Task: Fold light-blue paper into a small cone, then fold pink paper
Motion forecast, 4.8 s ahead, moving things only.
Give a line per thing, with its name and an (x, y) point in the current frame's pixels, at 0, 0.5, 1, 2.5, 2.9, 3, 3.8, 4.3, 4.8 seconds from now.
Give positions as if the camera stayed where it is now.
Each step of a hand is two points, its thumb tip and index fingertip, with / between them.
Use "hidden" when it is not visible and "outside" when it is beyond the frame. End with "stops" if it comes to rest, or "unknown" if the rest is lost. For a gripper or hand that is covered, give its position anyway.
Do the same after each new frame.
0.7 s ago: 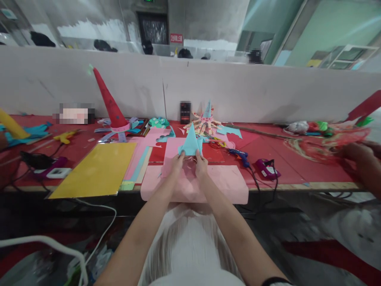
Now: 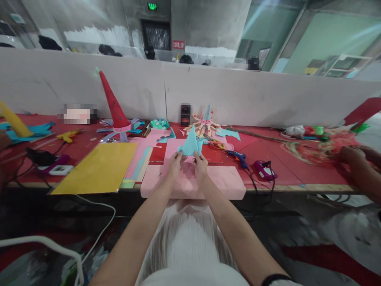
left hand: (183, 151)/(183, 153) (186, 152)/(186, 151) (183, 151)/(185, 150) (166, 149)/(179, 149) (180, 149)/(179, 145) (182, 151)/(178, 145) (184, 152)/(181, 154) stops

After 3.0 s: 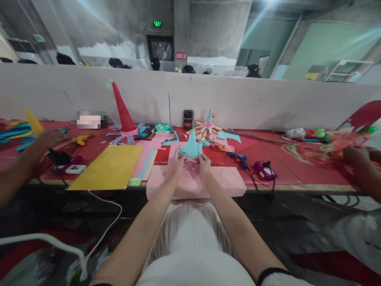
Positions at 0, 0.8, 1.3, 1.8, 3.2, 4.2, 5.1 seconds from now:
left hand: (185, 151)/(181, 146) (186, 152)/(184, 154) (185, 152)/(183, 155) (184, 153)/(182, 155) (183, 153)/(181, 155) (184, 153)/(182, 156) (190, 155)/(189, 154)
right hand: (198, 153)/(197, 155) (194, 154)/(194, 156) (194, 155)/(195, 157) (194, 155)/(194, 157) (190, 157)/(193, 160) (189, 157)/(194, 160) (194, 155)/(194, 157)

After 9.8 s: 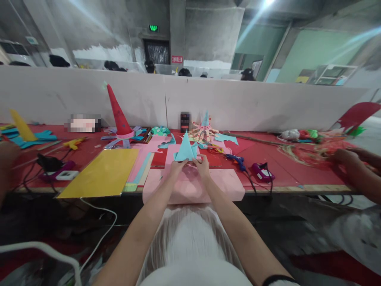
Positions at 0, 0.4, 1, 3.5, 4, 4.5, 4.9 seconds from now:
right hand: (193, 158)/(198, 155) (190, 160)/(191, 163) (190, 159)/(192, 162) (195, 157)/(192, 159) (194, 157)/(192, 161) stops

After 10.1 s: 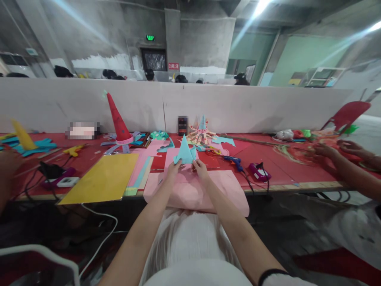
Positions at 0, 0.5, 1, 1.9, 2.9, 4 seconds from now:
left hand: (183, 159)/(182, 157) (175, 155)/(182, 158) (183, 159)/(184, 160) stops
right hand: (194, 160)/(195, 165) (194, 159)/(196, 164) (196, 159)/(197, 165) (198, 159)/(196, 163) (202, 157)/(198, 161) (205, 150)/(204, 149)

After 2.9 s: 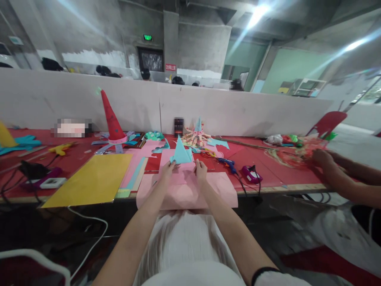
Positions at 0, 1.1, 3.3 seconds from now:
right hand: (198, 159)/(193, 163) (200, 152)/(200, 151) unknown

